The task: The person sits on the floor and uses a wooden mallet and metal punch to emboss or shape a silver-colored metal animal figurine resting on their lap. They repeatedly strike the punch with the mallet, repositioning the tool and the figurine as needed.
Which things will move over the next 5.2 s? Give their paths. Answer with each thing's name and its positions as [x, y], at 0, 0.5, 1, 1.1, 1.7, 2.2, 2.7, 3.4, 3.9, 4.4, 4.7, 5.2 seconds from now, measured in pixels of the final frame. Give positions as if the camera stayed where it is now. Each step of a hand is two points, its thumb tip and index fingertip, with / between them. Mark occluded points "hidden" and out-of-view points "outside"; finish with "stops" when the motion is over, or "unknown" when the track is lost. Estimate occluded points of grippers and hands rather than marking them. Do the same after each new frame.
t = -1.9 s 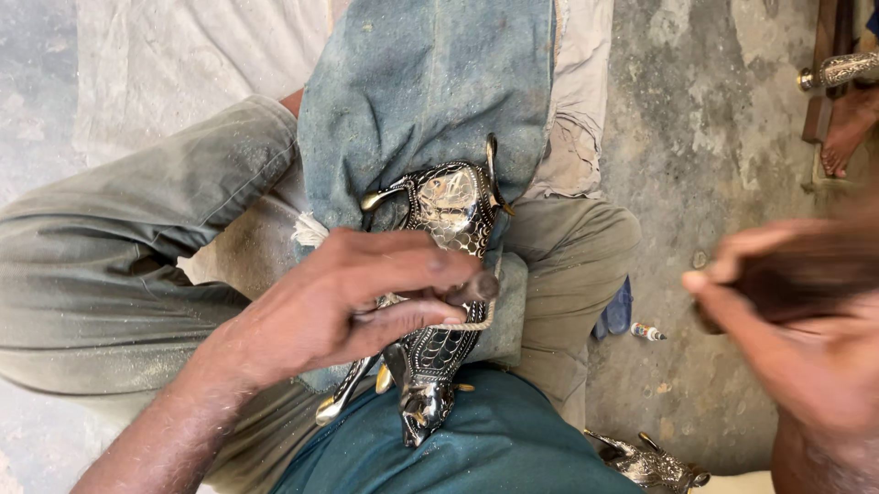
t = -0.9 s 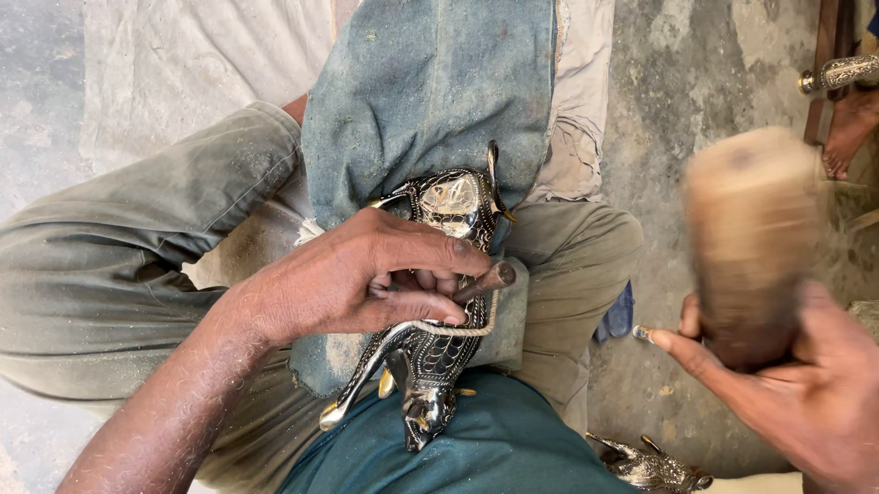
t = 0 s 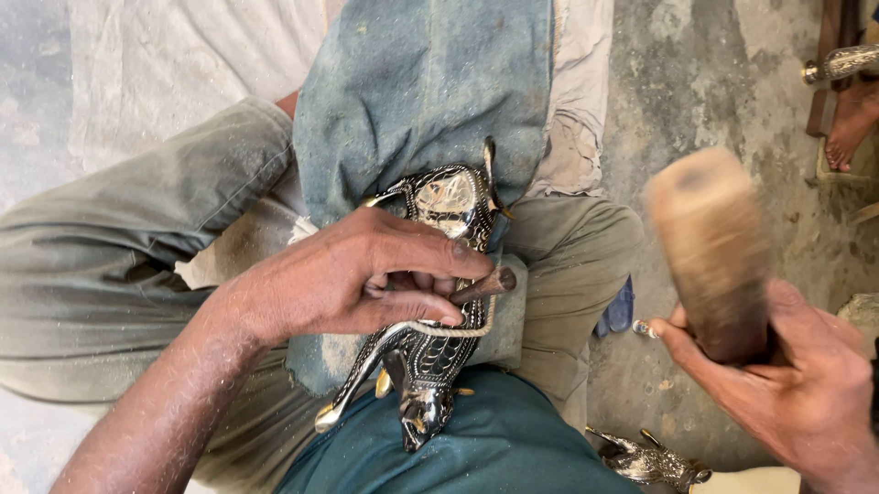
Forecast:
wooden mallet: [714, 261] [632, 297] [651, 281] [801, 291] [625, 275] [640, 253] [638, 286] [625, 306] [631, 314] [805, 267] [747, 353] [695, 230]
metal punch: [483, 288] [480, 288] [482, 287] [486, 279] [480, 283] [452, 280] [475, 286] [477, 289] [475, 292] [479, 293] [463, 247] [449, 250]
left hand: [457, 327]/[494, 277] [462, 323]/[498, 274] [458, 323]/[496, 274] [460, 319]/[499, 270] [456, 319]/[490, 271] [445, 319]/[471, 273] [462, 324]/[493, 268] [457, 329]/[490, 272] [459, 329]/[494, 277] [453, 327]/[489, 277] [456, 291]/[476, 240] [441, 302]/[440, 262]
right hand: [659, 340]/[693, 255] [663, 329]/[684, 272] [671, 339]/[690, 285] [678, 326]/[713, 274] [664, 327]/[684, 253] [673, 319]/[695, 266] [667, 348]/[705, 265] [662, 354]/[700, 271] [682, 349]/[721, 273] [675, 352]/[713, 251] [621, 341]/[684, 300] [604, 308]/[627, 243]

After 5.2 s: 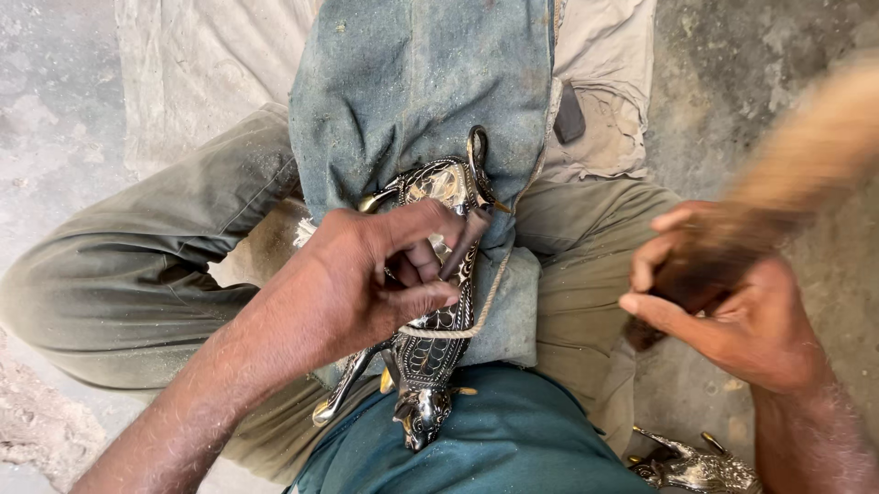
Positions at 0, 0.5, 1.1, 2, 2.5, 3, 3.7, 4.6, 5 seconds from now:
wooden mallet: [755, 213] [626, 238] [757, 164] [706, 367] [740, 274] [639, 211] [705, 172] [639, 208] [598, 253]
metal punch: [463, 244] [466, 259] [455, 244] [410, 208] [470, 251] [466, 256] [425, 186] [488, 211] [480, 218]
left hand: [456, 297]/[455, 256] [452, 308]/[474, 246] [439, 302]/[461, 243] [416, 269]/[414, 218] [457, 298]/[478, 237] [452, 294]/[471, 244] [428, 241]/[428, 180] [474, 251]/[503, 199] [465, 254]/[493, 202]
right hand: [645, 302]/[672, 230] [643, 301]/[641, 216] [660, 272]/[690, 190] [529, 342]/[567, 316] [623, 300]/[662, 258] [640, 293]/[655, 242] [588, 288]/[607, 252] [634, 308]/[655, 260] [634, 302]/[653, 269]

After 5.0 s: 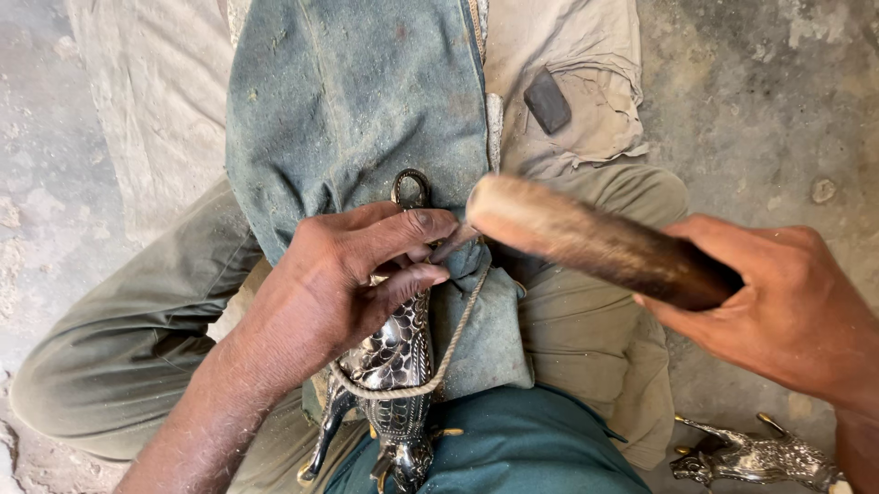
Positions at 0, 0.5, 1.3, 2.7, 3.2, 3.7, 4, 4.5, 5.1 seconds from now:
wooden mallet: [602, 247] [668, 185] [642, 223] [843, 194] [868, 172] [853, 182] [751, 161] [859, 253] [661, 154]
metal punch: [455, 242] [463, 243] [465, 245] [479, 238] [488, 232] [469, 220] [467, 214] [426, 215] [439, 219]
left hand: [445, 280]/[465, 223] [448, 283]/[467, 224] [444, 286]/[468, 226] [462, 275]/[491, 220] [463, 272]/[489, 223] [462, 261]/[474, 205] [454, 256]/[464, 199] [434, 261]/[425, 203] [437, 261]/[434, 203]
right hand: [648, 295]/[663, 257] [632, 303]/[647, 264] [626, 313]/[644, 273] [661, 288]/[691, 267] [675, 296]/[701, 275] [708, 302]/[753, 231] [661, 307]/[681, 247] [730, 285]/[798, 184] [708, 258]/[719, 199]

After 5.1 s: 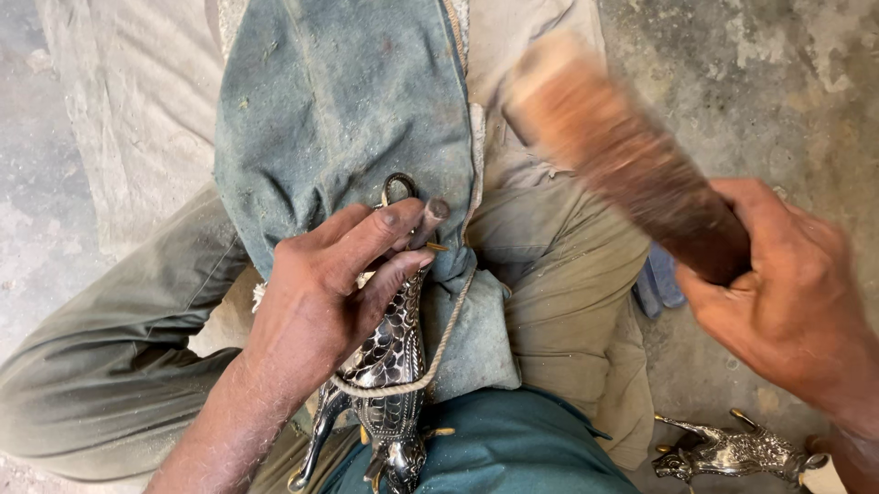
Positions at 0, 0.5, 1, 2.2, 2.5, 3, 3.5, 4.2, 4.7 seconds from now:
wooden mallet: [632, 162] [578, 209] [667, 140] [582, 195] [584, 176] [779, 143] [796, 130] [606, 227] [804, 117]
metal punch: [426, 226] [428, 229] [427, 222] [433, 223] [435, 219] [434, 215] [435, 219] [434, 232] [438, 210]
right hand: [679, 259]/[686, 203] [665, 261]/[662, 205] [648, 251]/[654, 201] [665, 243]/[671, 195] [660, 248]/[657, 191] [664, 226]/[695, 166] [694, 218]/[706, 165] [707, 255]/[709, 205] [699, 221]/[716, 174]

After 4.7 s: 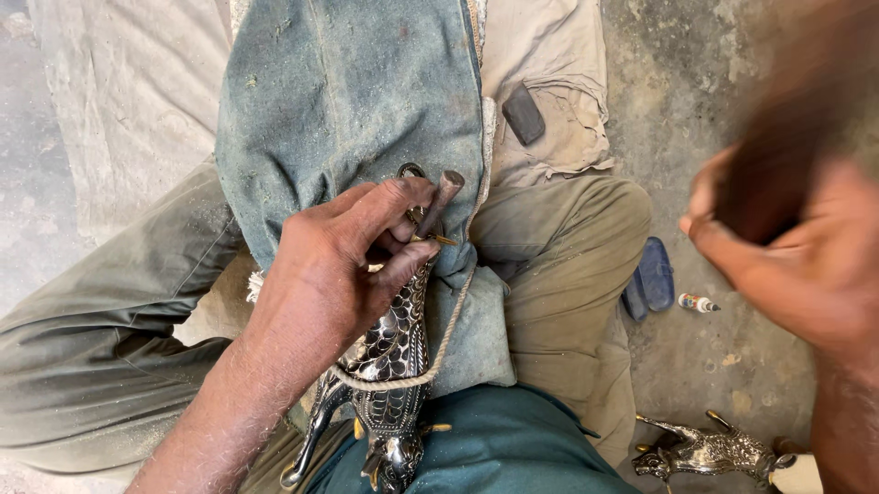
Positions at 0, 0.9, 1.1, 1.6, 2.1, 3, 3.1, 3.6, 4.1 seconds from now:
wooden mallet: [797, 130] [609, 234] [589, 251] [590, 229] [654, 180] [600, 218] [620, 173] [749, 204] [649, 246]
metal punch: [438, 204] [440, 223] [434, 233] [442, 221] [450, 216] [438, 209] [429, 216] [466, 237] [371, 230]
left hand: [430, 259]/[431, 196] [431, 261]/[440, 207] [432, 263]/[444, 211] [435, 258]/[444, 202] [436, 253]/[446, 200] [431, 254]/[438, 194] [437, 257]/[444, 194] [420, 271]/[469, 222] [396, 295]/[383, 223]
right hand: [691, 227]/[710, 182] [641, 298]/[670, 240] [644, 306]/[679, 260] [644, 299]/[673, 257] [643, 285]/[669, 239] [666, 283]/[689, 244] [648, 287]/[671, 246] [619, 334]/[647, 283] [592, 309]/[605, 276]

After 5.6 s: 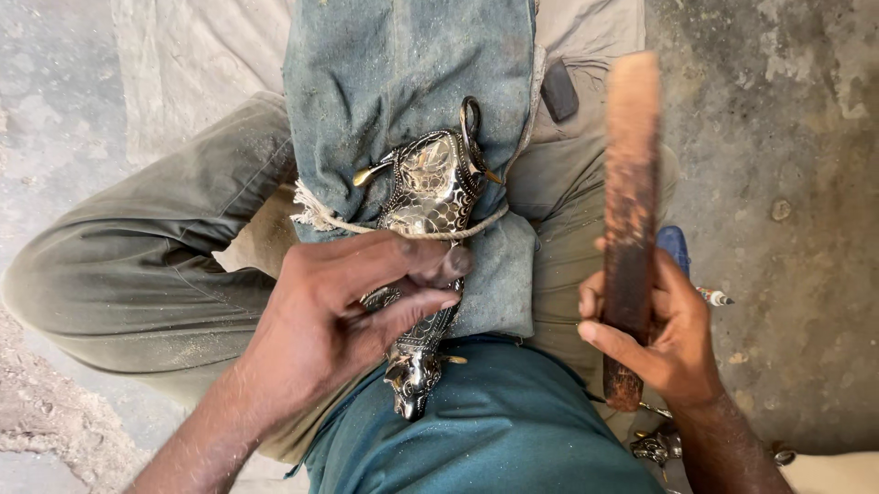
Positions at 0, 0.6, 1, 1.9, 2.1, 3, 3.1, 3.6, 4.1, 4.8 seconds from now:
wooden mallet: [629, 226] [538, 331] [547, 341] [547, 341] [547, 341] [547, 341] [547, 341] [547, 341] [529, 337] [671, 164]
metal punch: [446, 266] [321, 216] [359, 204] [350, 124] [340, 133] [320, 127] [315, 135] [299, 146] [281, 159] [419, 83]
engraved silver animal figurine: [424, 254] [424, 254] [426, 256] [445, 199] [444, 196] [452, 198] [450, 199] [446, 208] stops
blue denim cloth: [409, 75] [409, 75] [409, 75] [409, 75] [409, 75] [403, 32] [399, 37] [400, 45] stops
left hand: [440, 304]/[439, 262] [343, 242]/[337, 219] [392, 204]/[379, 181] [369, 113]/[346, 105] [363, 117]/[340, 108] [360, 108]/[332, 124] [356, 115]/[325, 133] [291, 151]/[289, 142] [313, 186]/[311, 171] [426, 130]/[426, 85]
right hand: [582, 329]/[602, 249] [553, 362]/[572, 320] [469, 197]/[493, 145] [485, 166]/[490, 115] [489, 218]/[489, 185] outside outside [540, 213]/[538, 189] [531, 358]/[532, 336] [609, 257]/[627, 209]

